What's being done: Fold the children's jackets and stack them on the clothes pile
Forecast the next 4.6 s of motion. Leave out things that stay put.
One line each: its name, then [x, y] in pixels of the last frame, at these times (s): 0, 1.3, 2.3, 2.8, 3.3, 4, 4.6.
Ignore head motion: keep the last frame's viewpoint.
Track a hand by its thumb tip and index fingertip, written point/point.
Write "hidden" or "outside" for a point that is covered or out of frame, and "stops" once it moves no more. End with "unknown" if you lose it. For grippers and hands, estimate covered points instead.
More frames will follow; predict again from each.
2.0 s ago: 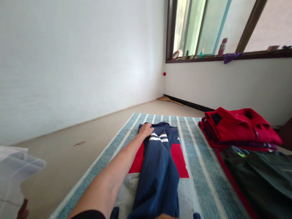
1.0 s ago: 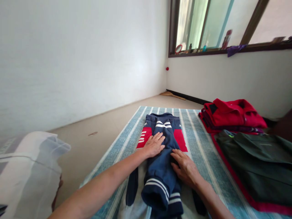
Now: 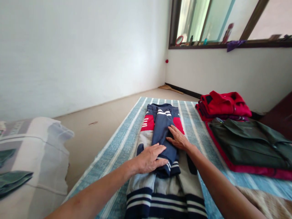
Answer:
navy, red and gray children's jacket: [164, 156] [164, 156] [164, 158] [164, 156] [162, 149] stops
left hand: [167, 161]/[167, 148] [166, 150]/[163, 145] [156, 163]/[165, 155] [156, 174]/[167, 157] [172, 164]/[172, 146] [172, 165]/[170, 149] [172, 162]/[170, 147]
right hand: [167, 138]/[168, 127] [169, 144]/[168, 138] [167, 164]/[163, 158] [166, 166]/[162, 149] [158, 133]/[159, 125] [154, 133]/[156, 123] [154, 131]/[156, 122]

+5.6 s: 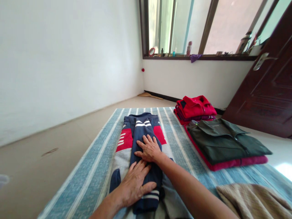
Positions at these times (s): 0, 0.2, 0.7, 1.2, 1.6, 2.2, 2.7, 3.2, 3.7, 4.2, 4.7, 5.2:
left hand: [156, 185]/[155, 166] [156, 185]/[156, 164] [156, 186]/[153, 167] [154, 176]/[152, 161] [136, 157]/[140, 151] [135, 157]/[140, 152] [135, 156]/[140, 151] [135, 156]/[140, 151] [135, 156]/[140, 151] [135, 157]/[140, 152] [134, 159]/[140, 152] [115, 167]/[131, 158]
right hand: [134, 154]/[137, 142] [138, 153]/[141, 142] [150, 159]/[150, 150] [166, 168]/[159, 162] [163, 163]/[155, 158] [160, 163]/[154, 159] stops

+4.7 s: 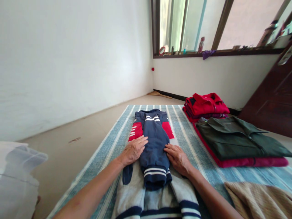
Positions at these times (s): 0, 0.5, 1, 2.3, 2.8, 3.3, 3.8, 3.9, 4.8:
left hand: [143, 147]/[149, 143] [127, 153]/[141, 146] [127, 155]/[133, 146] [126, 153]/[129, 148] stops

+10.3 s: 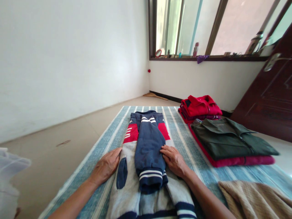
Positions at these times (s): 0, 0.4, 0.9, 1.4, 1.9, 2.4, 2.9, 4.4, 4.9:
navy, red and gray children's jacket: [150, 162] [150, 162] [150, 162] [150, 162] [150, 162] [150, 162] [150, 162] [154, 143] [150, 141]
left hand: [121, 156]/[124, 150] [114, 169]/[122, 157] [111, 197]/[123, 177] [111, 201]/[125, 182] [115, 200]/[131, 185] [119, 204]/[133, 186] [113, 209]/[141, 182] unknown
right hand: [164, 156]/[159, 152] [170, 158]/[163, 153] [195, 195]/[174, 176] [191, 196]/[176, 181] [184, 201]/[171, 187] [183, 190]/[169, 183] [182, 201]/[163, 185] [175, 129]/[170, 131] [160, 124]/[158, 127]

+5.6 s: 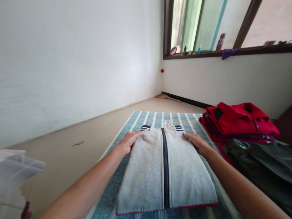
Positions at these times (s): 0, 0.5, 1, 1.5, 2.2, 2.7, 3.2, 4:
navy, red and gray children's jacket: [166, 168] [165, 167] [166, 168] [165, 169] [165, 169] [166, 168] [167, 168] outside
left hand: [146, 134]/[144, 136] [153, 135]/[149, 132] [180, 154]/[172, 143] [177, 153]/[172, 142] [152, 143]/[150, 135] [145, 136]/[140, 140] [147, 131]/[145, 133] outside
right hand: [182, 135]/[184, 140] [181, 136]/[186, 142] [182, 135]/[182, 133] [173, 141]/[171, 139] [176, 140]/[174, 137] [180, 136]/[185, 135] [184, 129]/[184, 131] outside

